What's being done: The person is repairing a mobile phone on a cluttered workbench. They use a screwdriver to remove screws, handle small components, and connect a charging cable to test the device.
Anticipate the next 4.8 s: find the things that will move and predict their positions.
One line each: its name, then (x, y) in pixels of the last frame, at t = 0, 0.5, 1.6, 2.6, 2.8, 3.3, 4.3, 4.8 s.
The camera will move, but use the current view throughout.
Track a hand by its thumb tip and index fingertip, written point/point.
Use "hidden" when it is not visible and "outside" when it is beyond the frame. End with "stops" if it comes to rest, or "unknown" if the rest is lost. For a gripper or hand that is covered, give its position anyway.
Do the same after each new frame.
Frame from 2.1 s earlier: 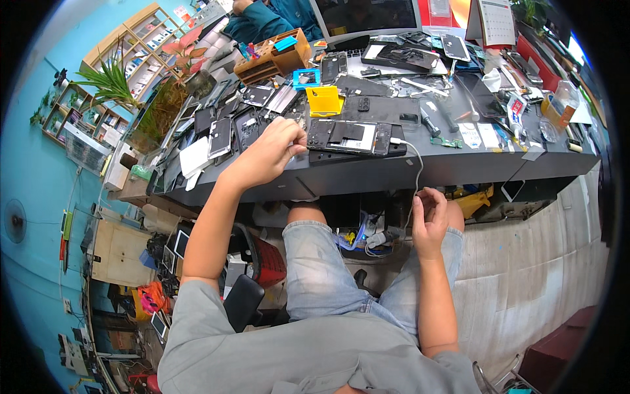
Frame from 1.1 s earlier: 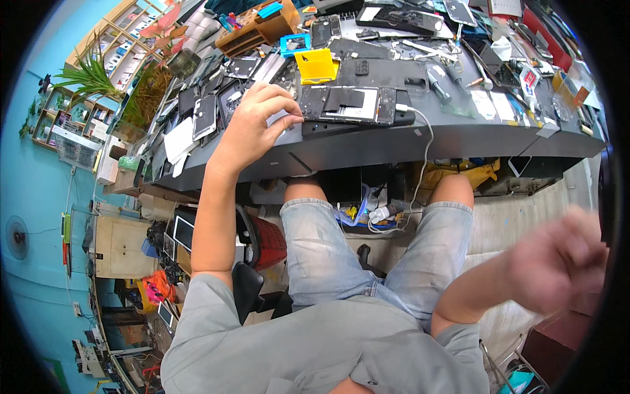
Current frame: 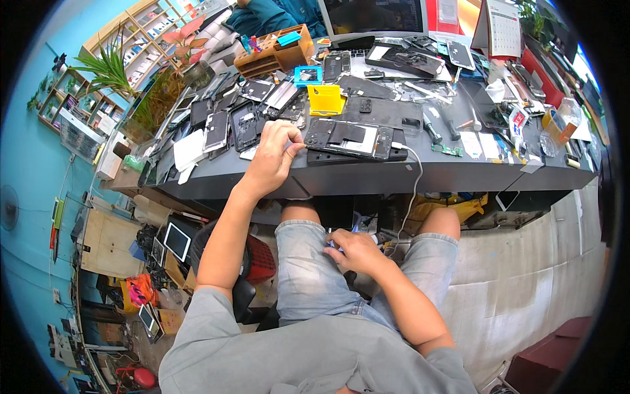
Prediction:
right hand: (326, 251)/(331, 242) (527, 246)/(508, 179) (314, 264)/(327, 257) (310, 270)/(327, 261) (308, 269)/(326, 259) (322, 252)/(334, 239) (386, 190)/(399, 168) (469, 214)/(497, 186)

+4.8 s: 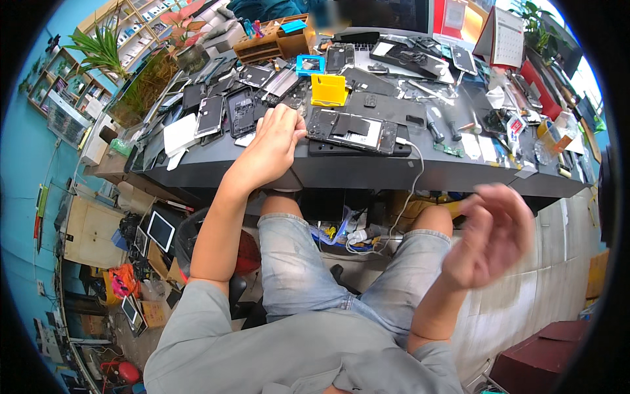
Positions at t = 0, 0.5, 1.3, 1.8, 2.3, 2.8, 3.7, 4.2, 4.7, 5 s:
left hand: (299, 132)/(296, 131) (298, 134)/(296, 130) (287, 119)/(283, 116) (296, 133)/(293, 128) (303, 136)/(298, 130) (300, 134)/(298, 133) (294, 284)/(289, 279) (295, 157)/(293, 150) (305, 135)/(303, 129) (304, 135)/(301, 129)
right hand: (475, 210)/(502, 185) (343, 180)/(366, 138) (338, 181)/(353, 141) (339, 181)/(354, 140) (340, 181)/(354, 141) (338, 183)/(352, 142) (372, 155)/(387, 116) (373, 154)/(383, 116) (370, 154)/(381, 116) (368, 154)/(380, 116)

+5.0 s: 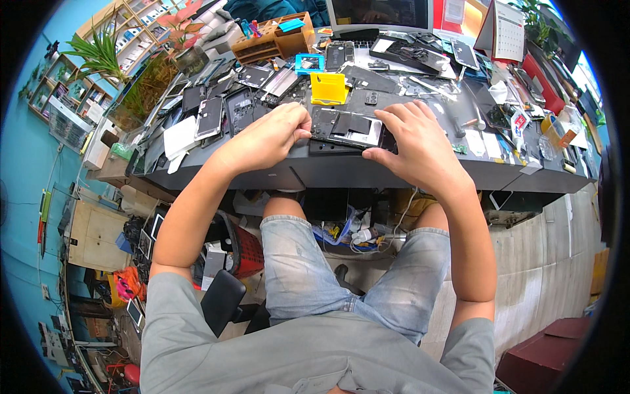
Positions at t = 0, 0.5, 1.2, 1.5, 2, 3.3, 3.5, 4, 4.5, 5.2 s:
black smartphone with open back: (353, 129) (353, 129) (353, 129) (353, 129) (353, 129) (353, 129) (353, 129) (353, 131) (351, 120) (227, 193)
white charging cable: (411, 197) (411, 197) (411, 197) (411, 197) (411, 197) (411, 197) (411, 197) (411, 197) (395, 204) (276, 247)
left hand: (305, 134)/(302, 129) (303, 146)/(299, 142) (314, 285)/(309, 277) (319, 277)/(314, 270) (323, 275)/(318, 267) (320, 273)/(322, 263) (321, 274)/(319, 265) (322, 269)/(320, 263) (323, 265)/(321, 260) (164, 188)/(225, 139)
right hand: (370, 153)/(382, 113) (370, 152)/(380, 111) (329, 169)/(334, 123) (332, 162)/(342, 143) (325, 165)/(342, 126) (328, 194)/(342, 178) (352, 167)/(359, 152) (384, 154)/(382, 126) (380, 135)/(380, 120) (275, 201)/(259, 197)

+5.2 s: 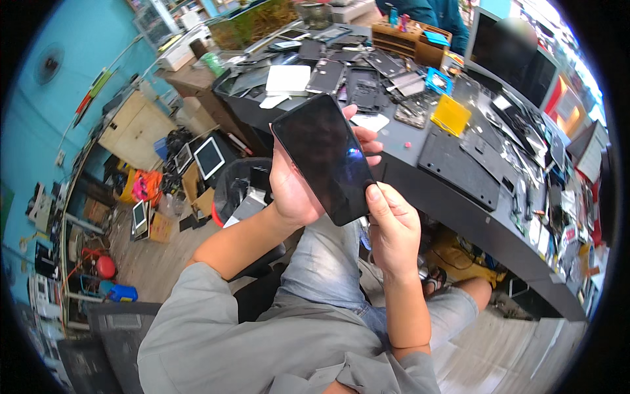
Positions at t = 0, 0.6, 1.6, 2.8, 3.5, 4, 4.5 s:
black smartphone with open back: (325, 160) (328, 172) (320, 174) (451, 179) (457, 175) stops
white charging cable: (366, 236) (366, 247) (357, 252) (432, 258) (459, 237) stops
left hand: (265, 123)/(350, 109) (258, 128)/(340, 111) (250, 128)/(344, 140) (430, 182)/(432, 154) (446, 197)/(454, 175) (458, 221)/(469, 201) (426, 246)/(438, 235)
right hand: (370, 191)/(353, 179) (359, 199)/(339, 192) (344, 211)/(332, 190) (474, 216)/(473, 194) (491, 176)/(493, 161) (478, 152)/(482, 141) (477, 153)/(482, 142)

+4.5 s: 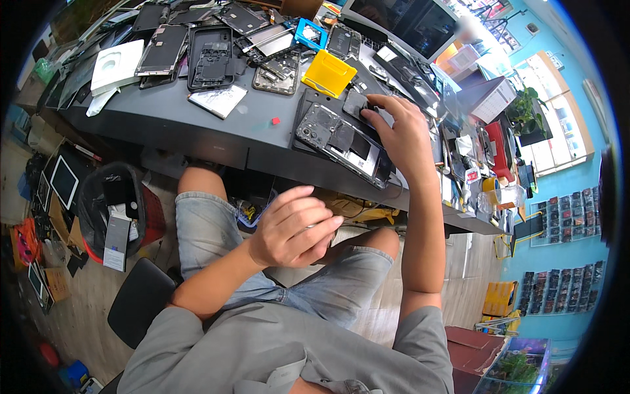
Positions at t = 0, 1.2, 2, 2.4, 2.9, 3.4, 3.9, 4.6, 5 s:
small black camera lens cover: (369, 109) (350, 119) (319, 129) (323, 128) (323, 131) (318, 130) (334, 136) stops
left hand: (326, 231)/(338, 219) (315, 230)/(321, 220) stops
right hand: (366, 113)/(372, 101) (361, 130)/(358, 98) (336, 142)/(318, 105) (330, 147)/(327, 115) (328, 145)/(333, 128) (335, 140)/(334, 127) (349, 138)/(337, 125) (338, 154)/(351, 127) (335, 152)/(348, 123)

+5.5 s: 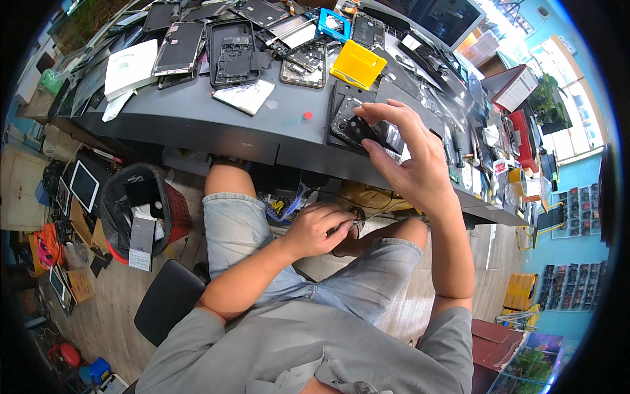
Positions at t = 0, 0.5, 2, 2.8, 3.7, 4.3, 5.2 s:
white charging cable: (388, 211) (388, 211) (388, 211) (388, 211) (427, 195) stops
left hand: (348, 226)/(352, 218) (348, 225)/(352, 217) (347, 226)/(350, 220) (323, 208)/(323, 200) (336, 143)/(341, 121) (334, 143)/(328, 120) (337, 148)/(333, 115)
right hand: (371, 144)/(368, 111) (368, 138)/(353, 108) (345, 167)/(339, 128) (317, 156)/(327, 120) (303, 231)/(302, 217) (306, 228)/(305, 213) (299, 226)/(297, 210)

